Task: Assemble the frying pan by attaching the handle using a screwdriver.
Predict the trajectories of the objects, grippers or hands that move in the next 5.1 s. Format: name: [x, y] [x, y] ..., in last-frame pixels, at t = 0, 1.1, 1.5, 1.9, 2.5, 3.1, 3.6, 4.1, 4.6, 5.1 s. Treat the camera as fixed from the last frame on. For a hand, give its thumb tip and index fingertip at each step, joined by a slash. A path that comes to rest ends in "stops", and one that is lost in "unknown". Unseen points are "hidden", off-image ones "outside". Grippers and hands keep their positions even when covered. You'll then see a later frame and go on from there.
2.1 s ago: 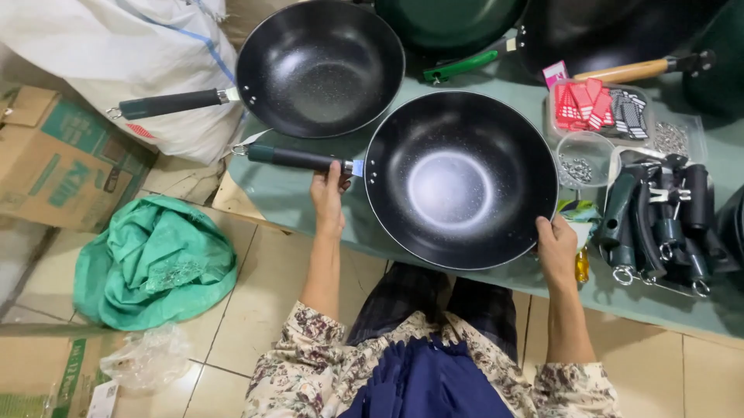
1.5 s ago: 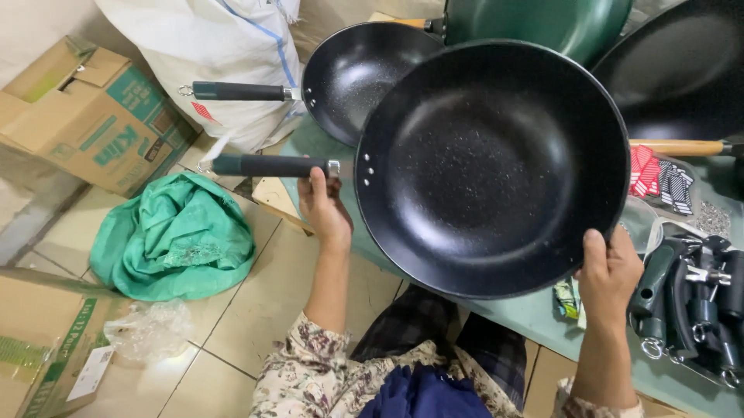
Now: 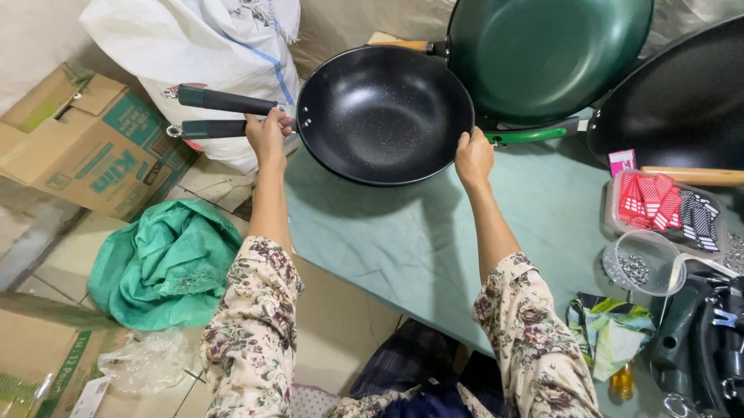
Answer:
green wok body with black interior: hidden outside outside outside outside outside outside outside outside [620, 231]
left hand: [279, 112]/[264, 108] [366, 151]/[359, 132] [527, 238]/[541, 226] outside outside outside outside outside [587, 317]/[566, 294] [571, 342]/[567, 331]
right hand: [467, 133]/[469, 130] [493, 177]/[503, 160] [620, 308]/[615, 288] outside outside outside outside outside outside [608, 256]/[605, 211]

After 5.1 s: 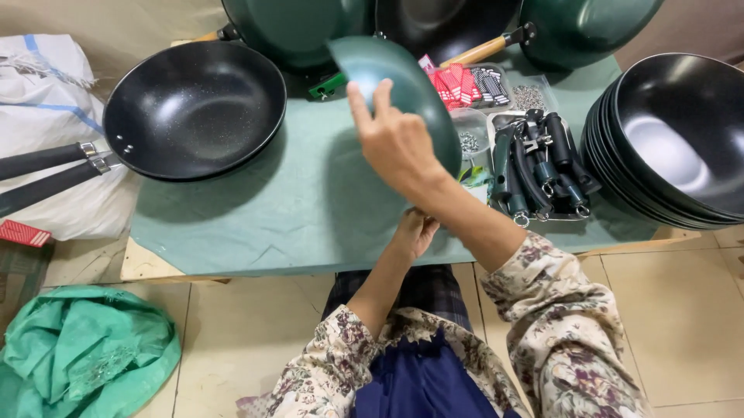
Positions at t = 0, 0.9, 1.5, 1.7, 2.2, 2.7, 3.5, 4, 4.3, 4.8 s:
green wok body with black interior: [401, 104] [356, 178] [348, 167] [350, 171] [367, 150] [365, 142] stops
small green patterned cloth: [474, 186] [474, 186] [474, 186] [474, 186] [474, 186] [474, 186] [450, 192] [425, 212] [425, 214] [371, 222]
left hand: [436, 214]/[430, 207] [389, 251]/[410, 250] [290, 205]/[304, 219] [277, 192]/[293, 202] [305, 185]/[300, 178] [348, 202]/[319, 200] [344, 197]/[317, 196] [344, 197]/[316, 196] [343, 194]/[315, 192] [339, 198]/[312, 196]
right hand: [382, 121]/[355, 86] [300, 222]/[290, 218] [445, 180]/[438, 179] [433, 180]/[427, 185] [430, 193]/[431, 201] [416, 196]/[417, 193] [459, 207]/[455, 194] [446, 201]/[439, 204] [429, 219]/[434, 206] [382, 217]/[388, 211]

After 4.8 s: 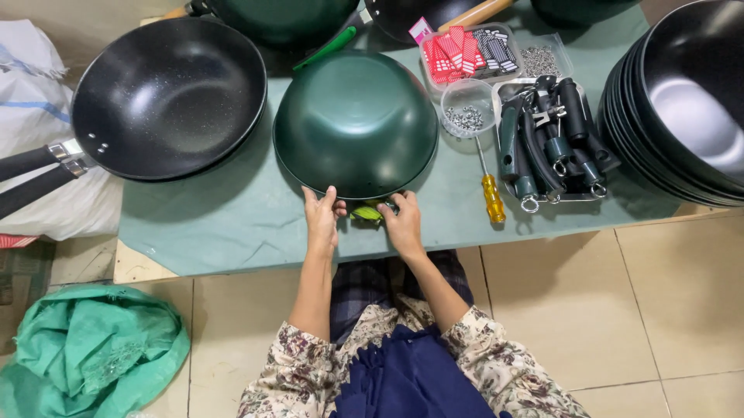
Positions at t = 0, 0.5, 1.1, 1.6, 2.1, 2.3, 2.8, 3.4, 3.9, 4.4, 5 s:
black pan handle with metal bracket: hidden hidden [535, 152] [535, 152] [535, 152] [535, 152] [535, 152] [521, 142] [376, 127] [360, 108] [367, 101]
left hand: [331, 188]/[304, 186] [337, 195]/[310, 191] [336, 200]/[304, 193] [361, 214]/[366, 204] [443, 204]/[452, 199] [487, 186]/[495, 178] [526, 168]/[512, 145] [506, 156]/[493, 140] [380, 140]/[372, 133] [361, 125]/[352, 119] [418, 87]/[419, 76]
right hand: [379, 206]/[385, 200] [379, 208]/[395, 209] [379, 208]/[393, 210] [385, 207]/[393, 209] [462, 204]/[456, 202] [529, 188]/[525, 183] [545, 181]/[556, 167] [529, 191]/[533, 181] [400, 173]/[387, 167] [358, 171]/[356, 159] [465, 113]/[463, 111]

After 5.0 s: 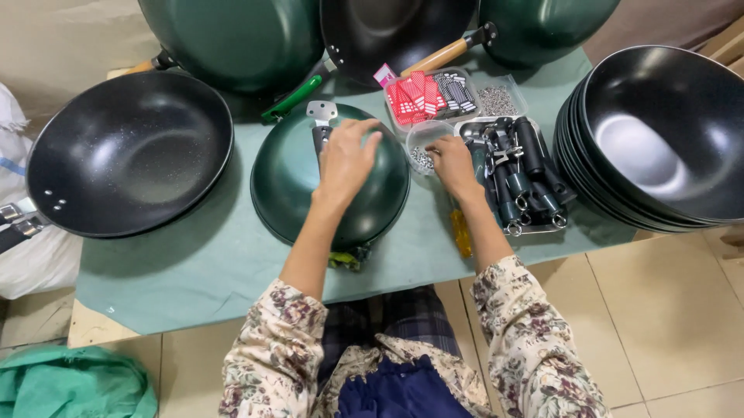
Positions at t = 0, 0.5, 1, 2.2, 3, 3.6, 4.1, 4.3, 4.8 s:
green wok body with black interior: [329, 178] [329, 178] [329, 178] [329, 178] [329, 178] [329, 178] [325, 177] [324, 186] [332, 198]
black pan handle with metal bracket: [322, 137] [322, 137] [322, 137] [322, 137] [322, 175] [368, 262] [382, 293] [394, 299] [392, 335]
few small metal screws: hidden hidden hidden [417, 162] [380, 214] hidden hidden hidden hidden
left hand: [376, 134]/[377, 123] [416, 135]/[412, 135] [412, 129]/[407, 130] [415, 172]/[411, 166] [331, 217]/[319, 206] [326, 276]/[328, 268] [320, 253]/[318, 251] [332, 258]/[321, 256] [347, 263]/[354, 266]
right hand: [428, 152]/[426, 149] [423, 147]/[424, 146] [422, 141]/[424, 146] [417, 149]/[411, 147] [379, 202]/[369, 192] [371, 272]/[363, 270] [387, 302]/[379, 298] [399, 309]/[389, 301] [400, 343]/[385, 334]

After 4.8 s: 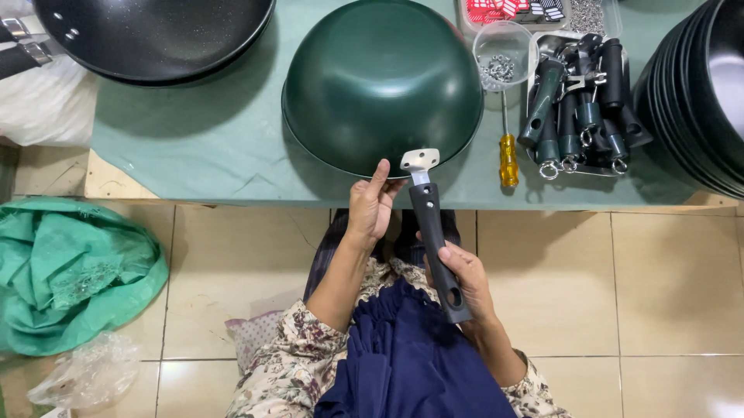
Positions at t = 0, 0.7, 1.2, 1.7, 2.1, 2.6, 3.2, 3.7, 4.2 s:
black pan handle with metal bracket: [434, 237] [413, 239] [411, 237] [409, 235] [405, 235] [402, 234] [401, 228] stops
left hand: [386, 164]/[392, 169] [400, 173]/[401, 173] [398, 168]/[396, 162] [398, 171]/[393, 162] [395, 170]/[391, 163] [395, 165]/[393, 168] [397, 151]/[396, 164] stops
right hand: [438, 247]/[420, 238] [416, 249]/[404, 241] [418, 245]/[404, 242] [414, 244]/[396, 241] [409, 245]/[393, 238] [449, 224]/[439, 198] [448, 167]/[446, 153] [429, 158]/[432, 155] [416, 150]/[419, 142]

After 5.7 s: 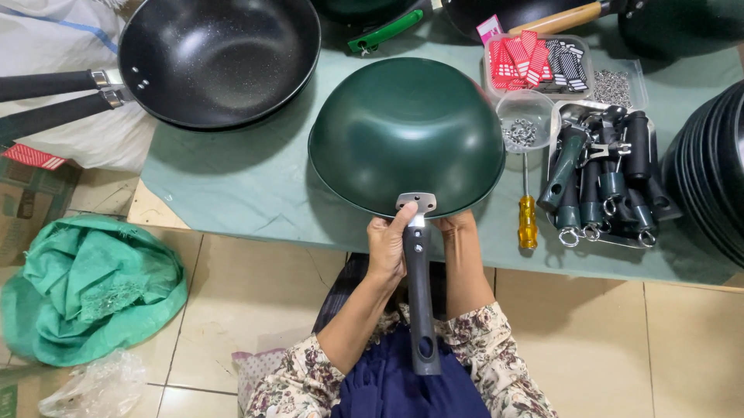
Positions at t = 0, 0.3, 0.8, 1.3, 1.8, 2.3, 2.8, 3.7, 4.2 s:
right hand: [424, 192]/[425, 168] [425, 194]/[426, 168] [423, 215]/[424, 187] [428, 221]/[429, 199] [430, 221]/[430, 203] [444, 208]/[445, 201] [492, 214]/[488, 199] [415, 197]/[392, 183] [410, 194]/[413, 189]

